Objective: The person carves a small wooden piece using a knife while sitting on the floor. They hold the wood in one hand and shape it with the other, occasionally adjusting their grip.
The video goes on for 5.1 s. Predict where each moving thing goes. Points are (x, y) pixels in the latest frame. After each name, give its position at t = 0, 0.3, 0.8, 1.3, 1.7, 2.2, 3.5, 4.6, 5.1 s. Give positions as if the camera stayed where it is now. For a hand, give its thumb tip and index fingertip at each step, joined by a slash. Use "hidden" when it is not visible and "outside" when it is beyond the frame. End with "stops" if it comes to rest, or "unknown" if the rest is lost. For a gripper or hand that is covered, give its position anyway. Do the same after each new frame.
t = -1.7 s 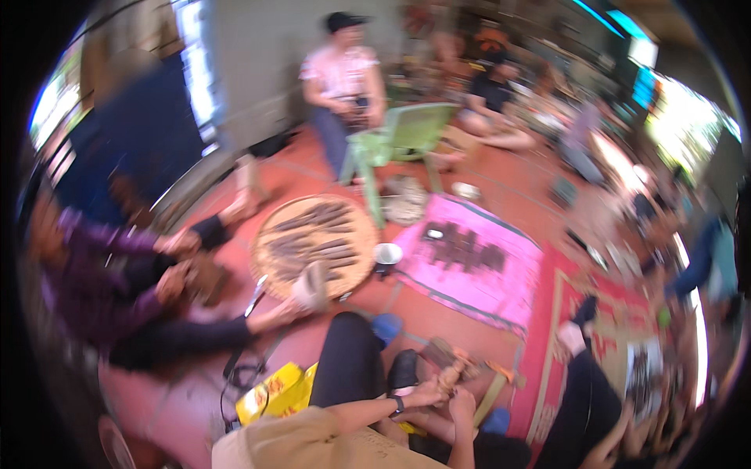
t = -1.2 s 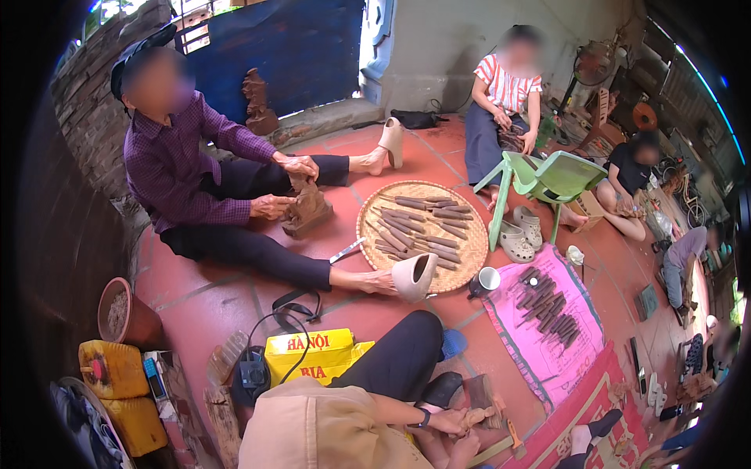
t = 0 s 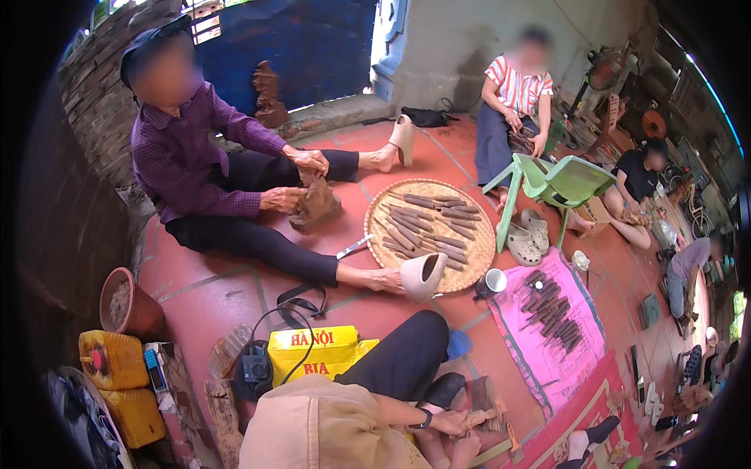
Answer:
small carved wooden figurine: (475, 419) (476, 418) (474, 417) (475, 417) (472, 417) (468, 419) (462, 405) stops
left hand: (466, 438)/(468, 416) (466, 436)/(467, 414) (464, 435)/(467, 413) (464, 435)/(466, 417) (464, 437)/(466, 417) (456, 433)/(457, 414) (452, 420)/(460, 405) stops

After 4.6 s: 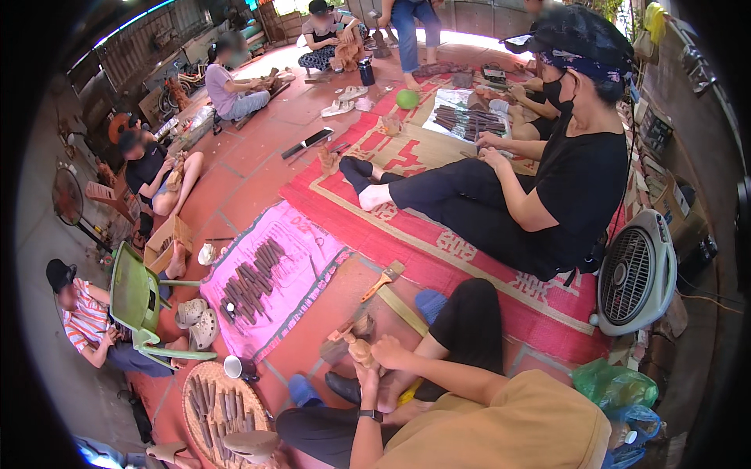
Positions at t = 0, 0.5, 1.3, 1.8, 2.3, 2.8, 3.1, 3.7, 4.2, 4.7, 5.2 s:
left hand: (378, 358)/(360, 353) (376, 358)/(360, 353) (379, 358)/(361, 353) (379, 359)/(361, 357) (381, 357)/(364, 355) (380, 356)/(364, 354) (381, 357)/(363, 353) (380, 358)/(361, 355) (379, 359)/(363, 356) (384, 355)/(365, 356) (348, 367)/(341, 364)
right hand: (376, 355)/(379, 354) (374, 355)/(378, 355) (377, 352)/(381, 352) (377, 351)/(380, 352) (376, 349)/(381, 349) (379, 345)/(380, 346) (380, 345)/(381, 347) (378, 348)/(380, 349) (379, 349)/(382, 351) (389, 344)/(387, 344) (404, 340)/(399, 330)

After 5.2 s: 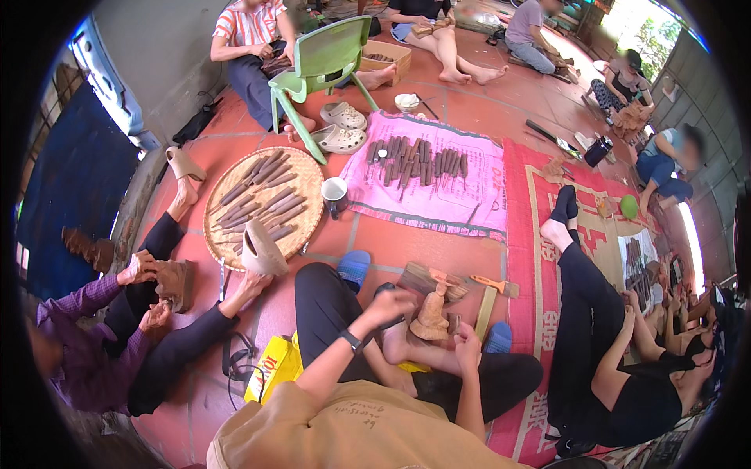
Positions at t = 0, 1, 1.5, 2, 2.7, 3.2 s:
dark mug with white inside: (334, 195) (393, 182) (572, 239) (613, 241) (570, 267) (544, 285)
small piece of sandpaper: (454, 325) (469, 332) (469, 332) hidden hidden hidden
left hand: (410, 300)/(404, 290) (372, 193)/(373, 192) (539, 228)/(539, 235) (592, 226)/(587, 234) (549, 263)/(548, 268) (521, 284)/(519, 280)
right hand: (456, 334)/(462, 325) (589, 386)/(596, 379) (557, 376)/(558, 362) (477, 359)/(473, 341) stops

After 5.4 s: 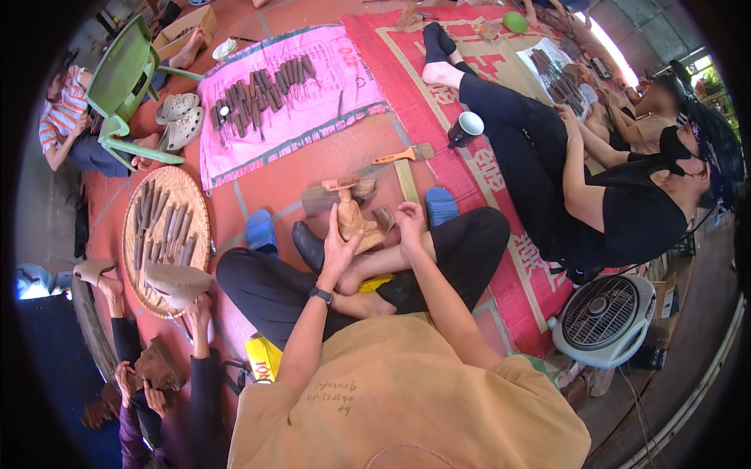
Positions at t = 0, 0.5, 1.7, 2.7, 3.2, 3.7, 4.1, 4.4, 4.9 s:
left hand: (363, 233)/(334, 203) (362, 232)/(333, 203) (353, 232)/(343, 223) (352, 233)/(321, 216) stops
right hand: (394, 211)/(403, 203) (383, 217)/(388, 210) (341, 232)/(339, 228) (338, 228)/(341, 221) (338, 227)/(342, 223) (335, 227)/(339, 220) (338, 227)/(343, 223) (338, 222)/(342, 220) (342, 226)/(343, 227)

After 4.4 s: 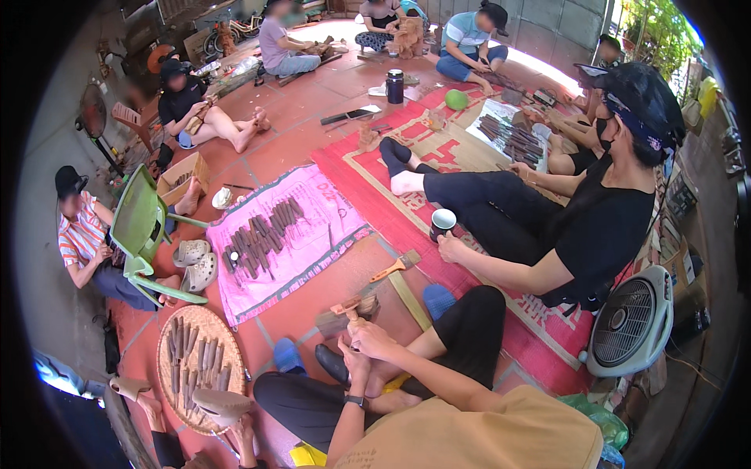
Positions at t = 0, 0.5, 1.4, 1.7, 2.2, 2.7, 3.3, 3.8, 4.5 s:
small piece of sandpaper: hidden hidden (505, 160) (441, 147) (371, 175) (387, 321) (383, 316) (388, 322) hidden
left hand: (369, 344)/(339, 335) (368, 344)/(340, 335) (374, 343)/(342, 334) (374, 343)/(343, 334) (374, 344)/(342, 334) (381, 356)/(355, 340) (370, 352)/(349, 343) (373, 355)/(354, 344) (382, 351)/(358, 344)
right hand: (351, 339)/(355, 336) (356, 341)/(357, 342) (501, 159)/(498, 156) (436, 148)/(433, 144) (369, 178)/(365, 173) (389, 323)/(386, 316) (383, 318)/(380, 311) (388, 319)/(384, 315) (395, 315)/(391, 314)

